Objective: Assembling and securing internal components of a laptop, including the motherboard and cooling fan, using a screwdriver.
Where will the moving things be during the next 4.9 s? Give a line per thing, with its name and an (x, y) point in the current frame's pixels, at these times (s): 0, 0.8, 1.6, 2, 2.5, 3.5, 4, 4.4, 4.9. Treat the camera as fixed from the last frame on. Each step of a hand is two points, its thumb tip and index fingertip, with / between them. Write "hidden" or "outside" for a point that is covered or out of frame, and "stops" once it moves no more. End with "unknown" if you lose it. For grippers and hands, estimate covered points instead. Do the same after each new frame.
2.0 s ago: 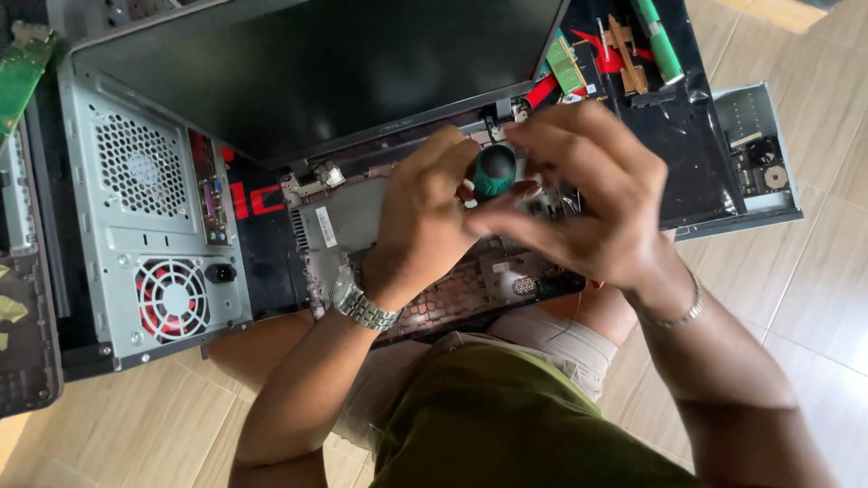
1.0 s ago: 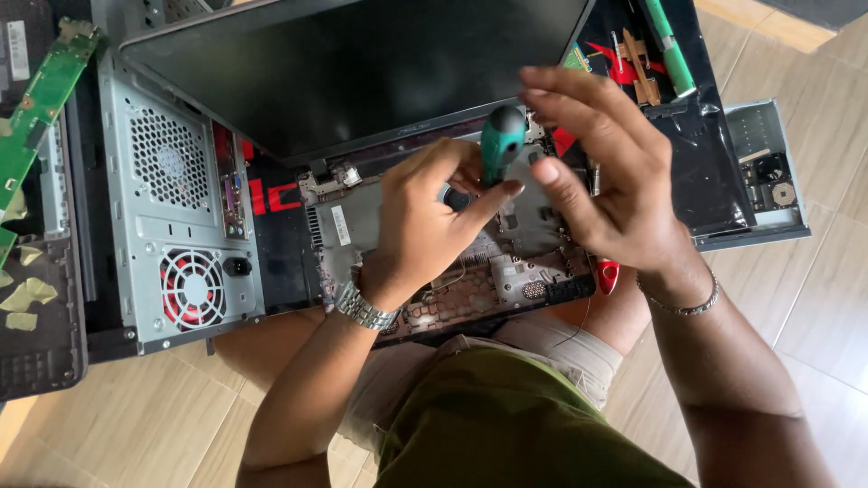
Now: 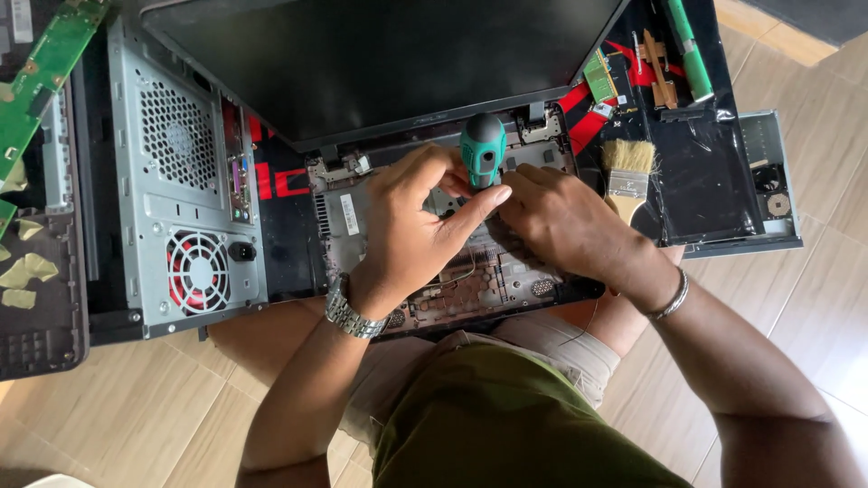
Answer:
green and black screwdriver: (481, 156) (483, 162) (481, 163) (482, 161) (463, 166) (650, 256) (692, 137) (681, 140) (683, 147)
left hand: (507, 186)/(475, 180) (506, 197)/(478, 188) (500, 188)/(478, 179) (501, 192)/(480, 183) (493, 197)/(458, 199) (593, 260)/(613, 243) (471, 240)/(451, 190) (478, 221)/(461, 169) (449, 246)/(432, 209)
right hand: (501, 201)/(507, 206) (487, 218)/(499, 212) (496, 213)/(509, 216) (488, 210)/(505, 215) (627, 117)/(620, 125) (636, 291)/(643, 245) (693, 159)/(712, 138) (697, 160)/(708, 143) (710, 189)/(714, 196)

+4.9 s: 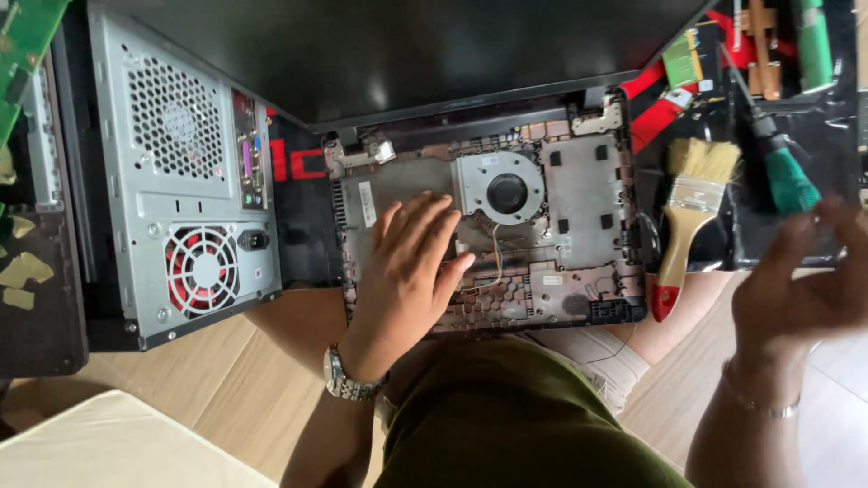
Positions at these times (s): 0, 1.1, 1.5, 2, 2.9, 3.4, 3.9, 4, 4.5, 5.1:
silver laptop cooling fan: (499, 190) (501, 190) (497, 190) (491, 191) (503, 189) (490, 173) (487, 248) (498, 272) (500, 302) (482, 272)
left hand: (472, 253)/(456, 211) (449, 259)/(445, 219) (449, 260)/(448, 221) (452, 260)/(449, 222) (484, 228)/(471, 190) (450, 192)/(459, 174) (446, 234)/(454, 228) (460, 248)/(470, 246) (463, 267)/(471, 273) (440, 242)/(452, 226)
right hand: (801, 217)/(805, 224) (492, 228)/(510, 173) (487, 224)/(509, 171) (512, 245)/(509, 240) (521, 295)/(518, 291) (533, 314)/(531, 308) (550, 290)/(594, 206) (528, 288)/(557, 206) (617, 200)/(602, 208) (528, 323)/(563, 238)

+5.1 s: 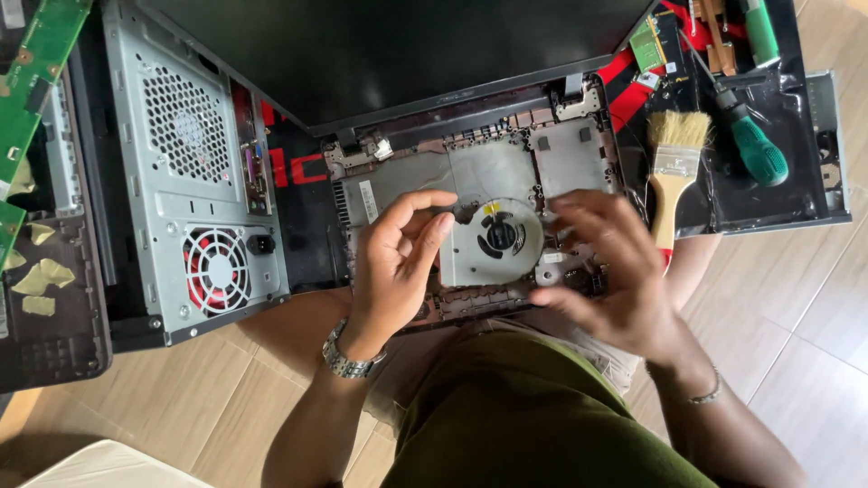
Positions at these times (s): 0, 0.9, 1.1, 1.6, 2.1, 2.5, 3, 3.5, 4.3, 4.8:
silver laptop cooling fan: (491, 244) (492, 220) (490, 215) (489, 211) (486, 186) (502, 184) (552, 182) (509, 169) (503, 169) (496, 169)
left hand: (448, 220)/(457, 206) (462, 241)/(444, 184) (461, 240)/(447, 189) (475, 234)/(476, 241) (455, 196)/(459, 196) (446, 206)/(462, 193) (457, 223)/(459, 195) (457, 219)/(456, 179) (441, 217)/(455, 199) (456, 212)/(450, 194)
right hand: (539, 289)/(564, 205) (514, 254)/(534, 173) (517, 244)/(532, 170) (538, 228)/(526, 177) (514, 213)/(520, 184) (539, 209)/(537, 179) (592, 206)/(600, 181) (543, 190)/(551, 157) (534, 187)/(547, 150) (533, 187)/(538, 156)

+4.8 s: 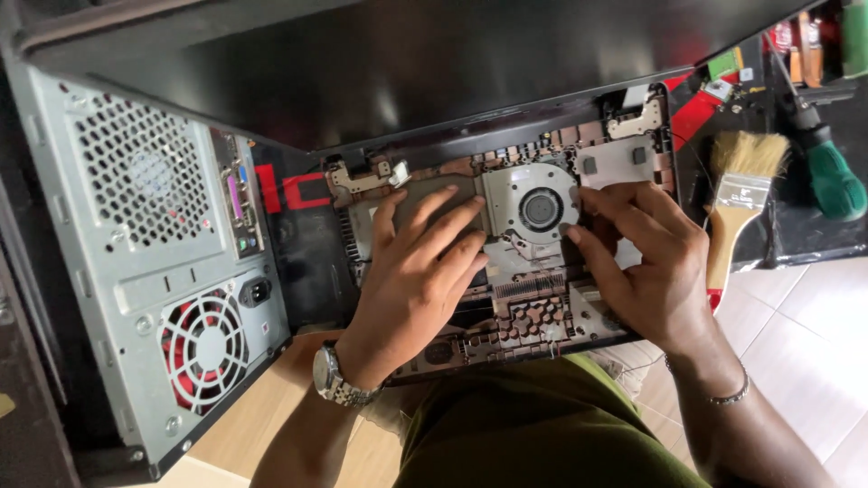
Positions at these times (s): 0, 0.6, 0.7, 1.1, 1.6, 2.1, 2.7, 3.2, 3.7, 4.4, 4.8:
left hand: (483, 253)/(478, 235) (496, 262)/(508, 214) (501, 269)/(513, 213) (499, 273)/(509, 221) (493, 283)/(493, 235) (495, 280)/(496, 225) (492, 286)/(481, 243) (497, 247)/(477, 244) (501, 243)/(486, 250) (504, 234)/(481, 236) (497, 245)/(484, 240)
right hand: (576, 228)/(584, 193) (606, 274)/(608, 250) (590, 279)/(601, 243) (559, 272)/(576, 221) (581, 297)/(590, 265) (583, 305)/(587, 282) (660, 289)/(656, 292) (678, 271)/(675, 275) (673, 264)/(669, 268) (631, 291)/(637, 287) (550, 339)/(559, 311)

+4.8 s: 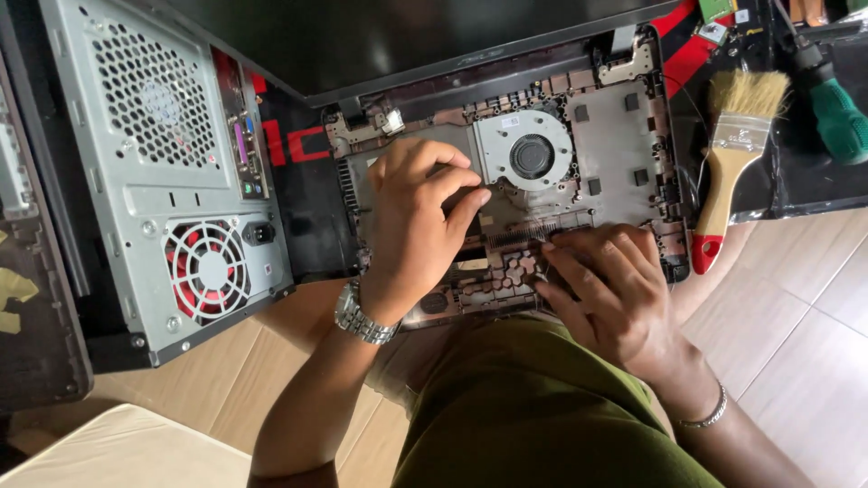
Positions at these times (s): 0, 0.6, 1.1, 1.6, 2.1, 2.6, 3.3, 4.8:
left hand: (490, 193)/(476, 187) (487, 189)/(475, 195) (485, 186)/(476, 191) (498, 259)/(478, 197) (496, 245)/(478, 187) (468, 258)/(440, 201) (466, 254)/(438, 203) unknown
right hand: (539, 280)/(547, 250) (531, 270)/(535, 255) (536, 269)/(539, 253) (737, 221)/(737, 220) (816, 187)/(803, 183) (793, 170)/(783, 170) (774, 182)/(762, 164) (760, 191)/(743, 171)

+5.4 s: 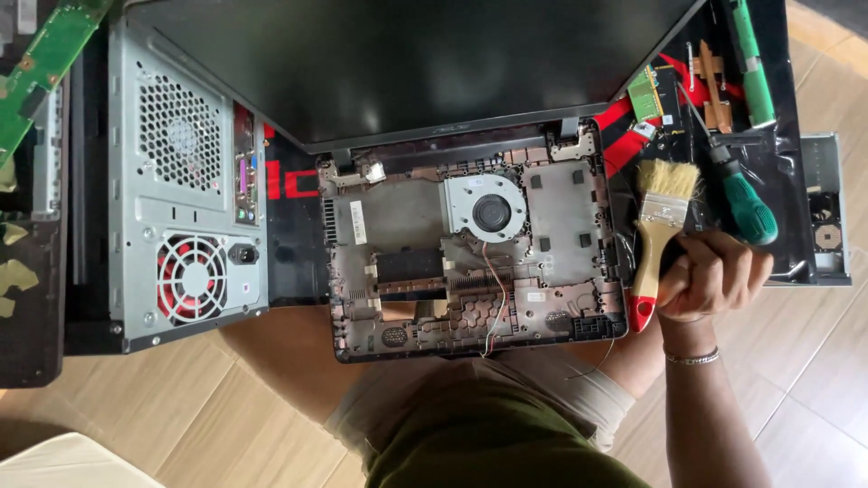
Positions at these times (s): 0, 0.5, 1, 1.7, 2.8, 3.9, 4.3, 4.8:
green and black screwdriver: (732, 176) (732, 176) (732, 176) (732, 176) (732, 176) (732, 176) (746, 171) (754, 172)
right hand: (695, 260)/(680, 243) (695, 259)/(683, 244) (690, 253)/(683, 231) (703, 252)/(694, 234) (674, 255)/(673, 248) (706, 221)/(713, 202) (742, 190)/(787, 169) (766, 189)/(787, 173)

